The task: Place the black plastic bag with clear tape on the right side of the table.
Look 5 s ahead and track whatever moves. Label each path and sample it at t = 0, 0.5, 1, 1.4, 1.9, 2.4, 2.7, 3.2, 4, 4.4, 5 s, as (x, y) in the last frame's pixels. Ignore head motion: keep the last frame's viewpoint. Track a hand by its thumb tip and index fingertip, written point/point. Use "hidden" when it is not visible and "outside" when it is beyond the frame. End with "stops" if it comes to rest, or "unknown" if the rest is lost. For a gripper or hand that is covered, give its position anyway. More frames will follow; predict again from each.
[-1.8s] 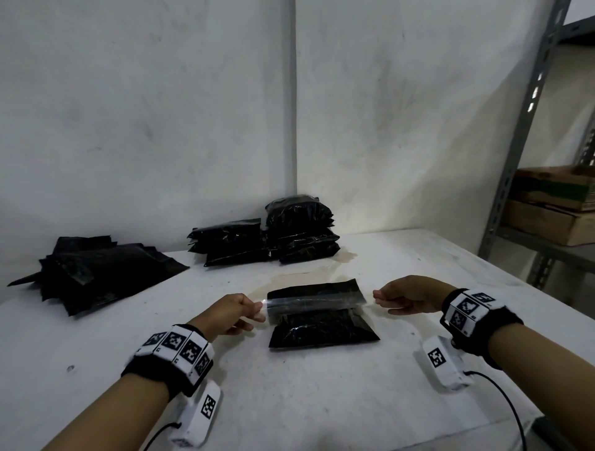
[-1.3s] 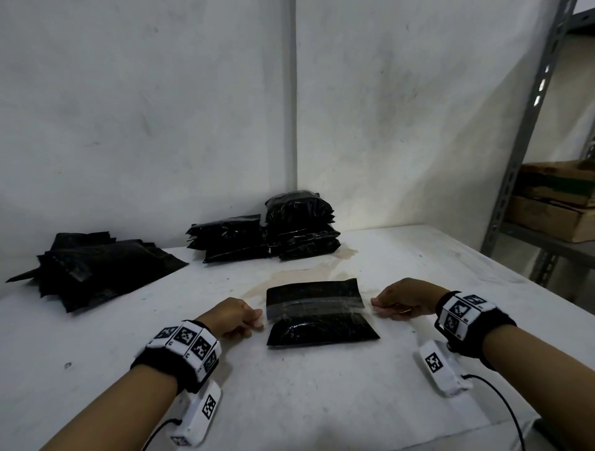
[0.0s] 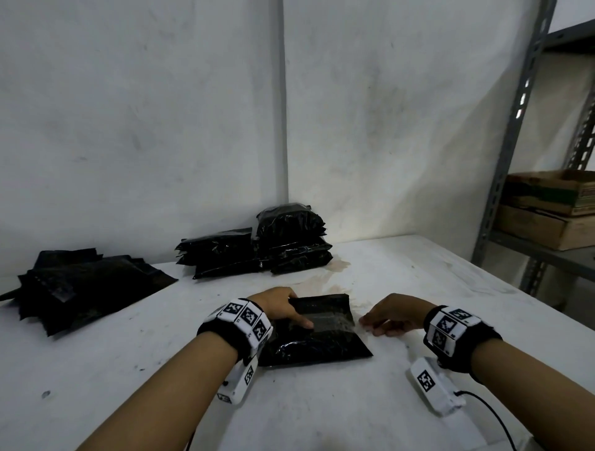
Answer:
black plastic bag: (312, 332) (297, 326) (272, 326) (271, 324) (269, 324) (267, 315) (280, 278) (278, 276) (257, 293) (237, 295) (203, 293)
strip of clear tape: (319, 323) (299, 321) (276, 320) (274, 317) (271, 318) (269, 308) (275, 275) (275, 276) (256, 290) (237, 292) (205, 286)
left hand: (311, 327)/(297, 306) (286, 328)/(287, 294) (261, 331)/(260, 294) (261, 329)/(259, 293) (261, 328)/(256, 294) (264, 305)/(248, 272) (205, 256)/(204, 261) (236, 272)/(239, 271) (231, 266)/(242, 277) (203, 266)/(223, 276) (181, 286)/(195, 289)
right hand: (361, 321)/(365, 326) (339, 307)/(338, 312) (314, 306)/(313, 302) (316, 308)/(312, 303) (306, 302)/(295, 310) (276, 303)/(275, 301) (294, 273)/(290, 277) (291, 272)/(287, 273) (274, 279)/(269, 288) (267, 263)/(255, 282) (232, 264)/(238, 267)

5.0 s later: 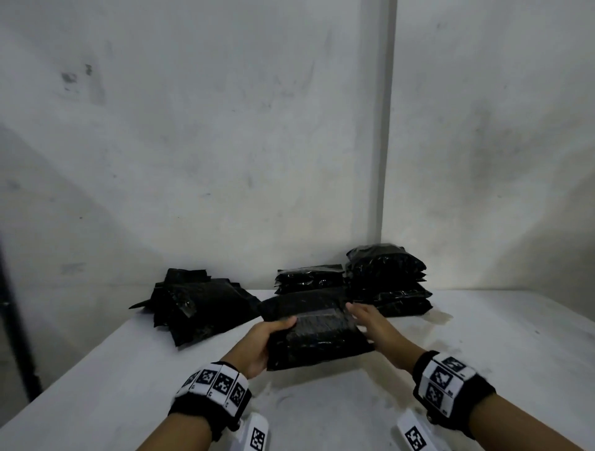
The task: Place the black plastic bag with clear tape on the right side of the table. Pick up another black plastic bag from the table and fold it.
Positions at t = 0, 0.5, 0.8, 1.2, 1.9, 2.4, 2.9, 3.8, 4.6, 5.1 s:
black plastic bag: (314, 329) (295, 300) (291, 287) (305, 256) (306, 264) stops
strip of clear tape: (315, 323) (296, 295) (293, 282) (301, 257) hidden hidden hidden hidden hidden hidden
black plastic bag: (211, 309) (211, 309) (211, 309) (211, 309) (211, 309) (214, 309) (218, 308) (367, 353) (366, 330) (373, 331)
left hand: (297, 320)/(306, 324) (284, 292)/(296, 298) (274, 273)/(290, 283) (283, 293)/(276, 279) (216, 298)/(215, 288) (201, 304)/(166, 321) (206, 301)/(199, 299) (319, 324)/(322, 320) (331, 321)/(329, 288) (336, 290)/(338, 282)
right hand: (342, 304)/(342, 307) (295, 303)/(303, 281) (293, 285)/(303, 262) (297, 256)/(310, 248) (253, 289)/(253, 281) (222, 337)/(222, 328) (246, 311)/(253, 302) (392, 353)/(389, 322) (406, 321)/(398, 296) (415, 303)/(402, 302)

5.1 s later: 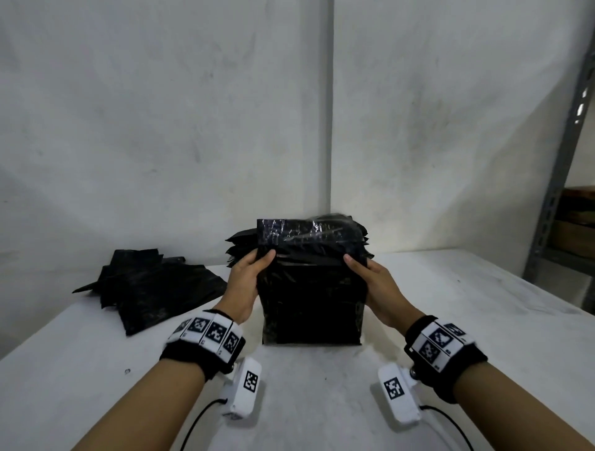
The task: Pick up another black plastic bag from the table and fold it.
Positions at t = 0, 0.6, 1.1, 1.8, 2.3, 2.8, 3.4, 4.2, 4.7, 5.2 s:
black plastic bag: (311, 286) (314, 288) (320, 326) (315, 321) (314, 318) (312, 317) (314, 327) (316, 341) (317, 343) (325, 342)
left hand: (276, 252)/(279, 245) (308, 276)/(309, 262) (292, 284)/(306, 290) (275, 286)/(276, 281) (265, 284)/(269, 287) (270, 279)/(267, 281) (274, 281)/(272, 285) (283, 342)/(282, 335) (292, 338)/(287, 323) (324, 361)/(335, 339)
right hand: (346, 258)/(337, 259) (330, 245)/(312, 241) (341, 282)/(339, 284) (343, 283)/(345, 289) (345, 280)/(347, 287) (344, 278)/(347, 279) (347, 281)/(345, 283) (357, 337)/(350, 332) (354, 342)/(348, 334) (347, 298)/(357, 317)

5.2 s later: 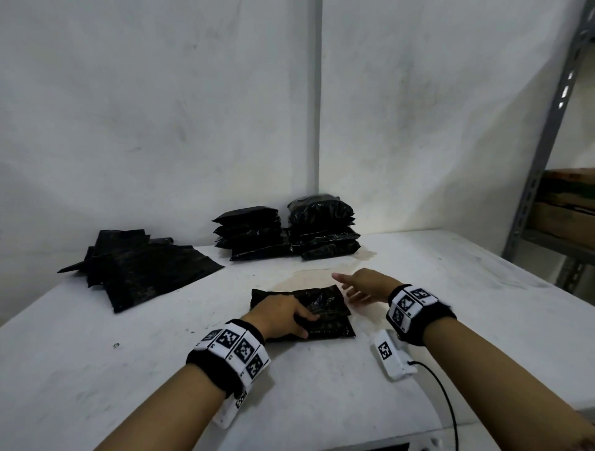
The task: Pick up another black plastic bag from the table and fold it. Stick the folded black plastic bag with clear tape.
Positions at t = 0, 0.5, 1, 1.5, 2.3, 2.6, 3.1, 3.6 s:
black plastic bag: (307, 312) (306, 312) (302, 317) (299, 316) (332, 312) (368, 305) (387, 296) (388, 296)
left hand: (308, 333)/(319, 313) (308, 336)/(319, 315) (294, 302)/(283, 292) (257, 295)/(242, 295) (329, 338)/(335, 314) (367, 329)/(374, 305) (380, 319)/(392, 302) (382, 321)/(392, 303)
right hand: (331, 275)/(341, 293) (332, 285)/(346, 289) (322, 317)/(324, 310) (324, 318)/(327, 311) (345, 313)/(364, 306) (384, 307)/(398, 302) (454, 283)/(461, 282) (471, 292)/(478, 284)

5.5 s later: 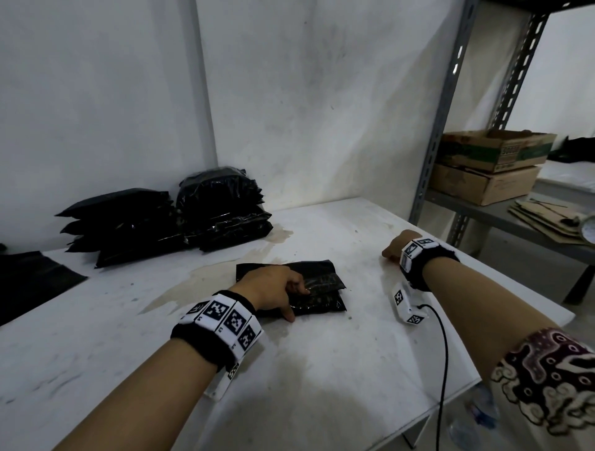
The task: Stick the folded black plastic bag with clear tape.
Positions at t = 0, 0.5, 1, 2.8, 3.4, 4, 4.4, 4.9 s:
black plastic bag: (298, 288) (298, 289) (298, 288) (295, 287) (294, 286) (291, 284) (292, 283) (281, 297)
left hand: (294, 319)/(305, 294) (294, 319)/(304, 293) (293, 319)/(304, 293) (292, 319)/(303, 293) (293, 319)/(304, 293) (293, 317)/(304, 293) (294, 319)/(305, 294) (273, 333)/(288, 306)

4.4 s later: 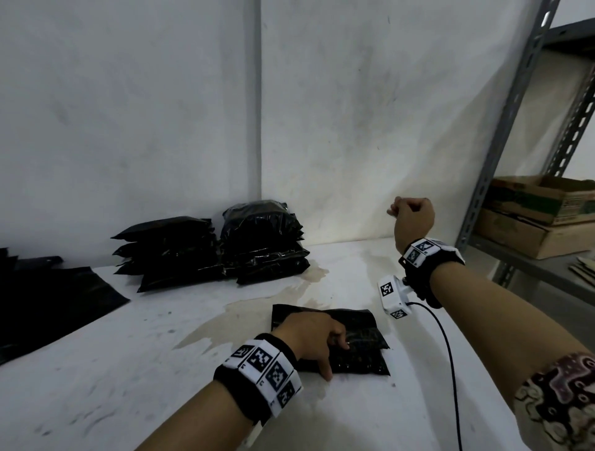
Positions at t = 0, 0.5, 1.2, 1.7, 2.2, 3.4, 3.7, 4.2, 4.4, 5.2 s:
black plastic bag: (336, 340) (325, 357) (262, 395) (251, 404) (251, 404) (251, 404) (251, 404) (251, 404) (251, 404) (246, 400)
strip of clear tape: hidden (385, 220) (278, 247) (272, 270) (248, 289) (252, 379) (254, 384) (253, 390) stops
left hand: (332, 379)/(345, 350) (311, 393)/(327, 362) (269, 397)/(278, 386) (252, 303)/(275, 342) (173, 335)/(177, 333) (166, 384)/(164, 387) (164, 392)/(164, 394) (164, 400)/(157, 412) (187, 385)/(152, 415) (192, 399)/(147, 414)
right hand: (398, 195)/(403, 197) (370, 176)/(372, 175) (279, 188)/(286, 191) (267, 175)/(273, 181) (323, 251)/(326, 249) (335, 379)/(337, 373) (333, 383)/(333, 377) (327, 393)/(330, 384) (310, 371)/(330, 386) (309, 384)/(322, 380)

